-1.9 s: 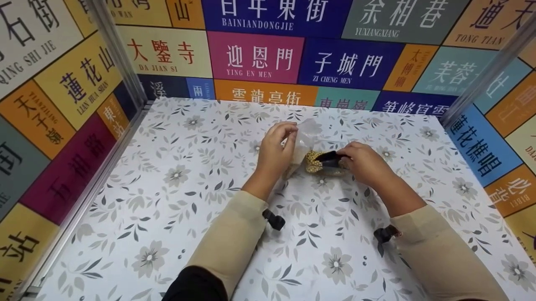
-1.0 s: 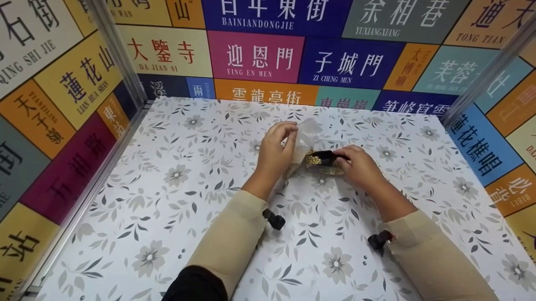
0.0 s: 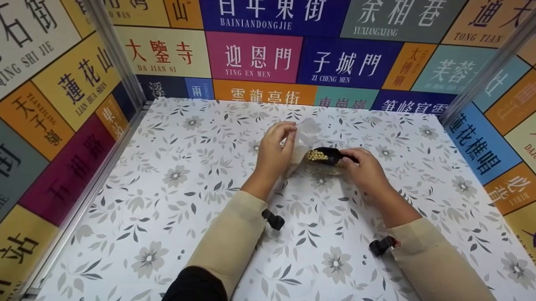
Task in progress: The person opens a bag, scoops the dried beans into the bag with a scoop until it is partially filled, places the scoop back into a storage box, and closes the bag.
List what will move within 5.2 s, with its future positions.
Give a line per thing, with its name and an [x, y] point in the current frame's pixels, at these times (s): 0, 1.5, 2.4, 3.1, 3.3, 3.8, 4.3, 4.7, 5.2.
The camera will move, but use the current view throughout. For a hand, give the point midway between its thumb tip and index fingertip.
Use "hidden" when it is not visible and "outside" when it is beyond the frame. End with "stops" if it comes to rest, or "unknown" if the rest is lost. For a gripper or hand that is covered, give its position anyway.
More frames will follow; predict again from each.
black plastic scoop: [327, 156] [328, 127] [339, 127] [340, 146] [340, 148] [335, 151] [325, 152] stops
right hand: [347, 151] [348, 122] [359, 123] [358, 140] [356, 140] [349, 144] [340, 145] [338, 147] [342, 144]

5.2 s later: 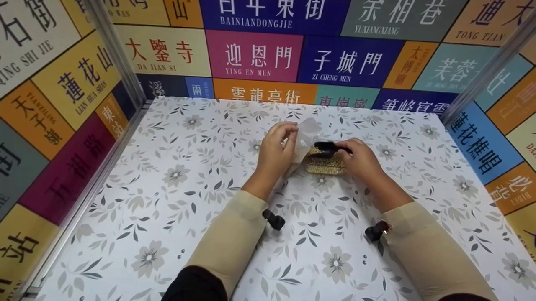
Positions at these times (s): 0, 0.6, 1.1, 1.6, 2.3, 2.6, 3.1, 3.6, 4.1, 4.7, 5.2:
black plastic scoop: [327, 149] [334, 145] [342, 133] [330, 127] [329, 125] [333, 126] [342, 147] [343, 158] [339, 159] [326, 159] [324, 158]
right hand: [343, 143] [354, 142] [362, 130] [351, 123] [350, 120] [354, 122] [362, 142] [360, 151] [354, 151] [341, 153] [341, 152]

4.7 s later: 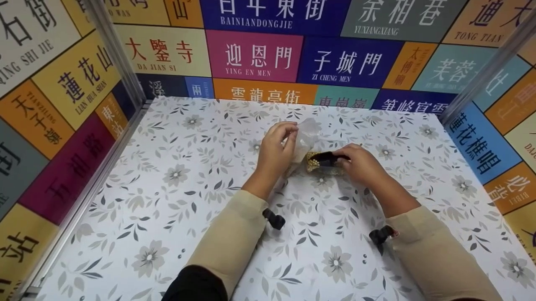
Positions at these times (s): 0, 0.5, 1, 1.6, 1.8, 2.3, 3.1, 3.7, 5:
black plastic scoop: [326, 159] [324, 158] [326, 154] [341, 138] [340, 130] [329, 123] [340, 127] [342, 147] [323, 152]
right hand: [341, 153] [341, 151] [346, 149] [363, 135] [361, 127] [349, 117] [359, 123] [359, 139] [338, 146]

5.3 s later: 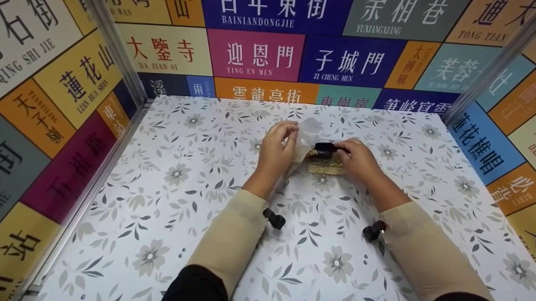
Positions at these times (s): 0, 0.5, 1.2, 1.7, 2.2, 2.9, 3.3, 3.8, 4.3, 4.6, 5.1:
black plastic scoop: [327, 149] [330, 147] [338, 125] [329, 122] [333, 123] [345, 155] [343, 158] [330, 158] [324, 156] [325, 157] [329, 153]
right hand: [341, 144] [349, 142] [358, 122] [350, 118] [355, 118] [363, 148] [359, 151] [346, 151] [341, 150] [343, 150] [349, 149]

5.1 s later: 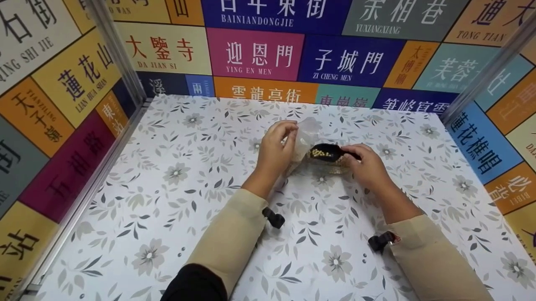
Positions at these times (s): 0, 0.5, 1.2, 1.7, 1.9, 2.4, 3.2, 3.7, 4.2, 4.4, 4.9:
black plastic scoop: [328, 152] [340, 138] [334, 123] [332, 122] [335, 125] [332, 147] [325, 158] [351, 160] stops
left hand: [301, 126] [302, 126] [302, 126] [301, 126] [301, 126] [302, 126] [302, 126] [301, 125] [299, 124] [300, 125] [289, 119]
right hand: [348, 148] [360, 135] [355, 120] [354, 118] [357, 120] [352, 141] [339, 148] [320, 135] [306, 131] [307, 133] [304, 137]

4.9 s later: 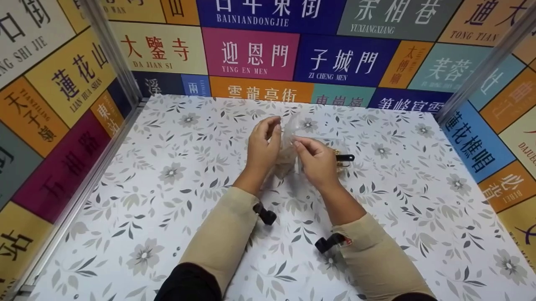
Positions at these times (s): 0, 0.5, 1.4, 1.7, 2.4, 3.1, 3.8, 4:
translucent plastic zip bag: [287, 148] [278, 153] [270, 157] [271, 157] [273, 161] stops
left hand: [284, 118] [278, 118] [256, 129] [260, 131] [260, 135] [264, 137] stops
right hand: [299, 136] [290, 143] [298, 139] stops

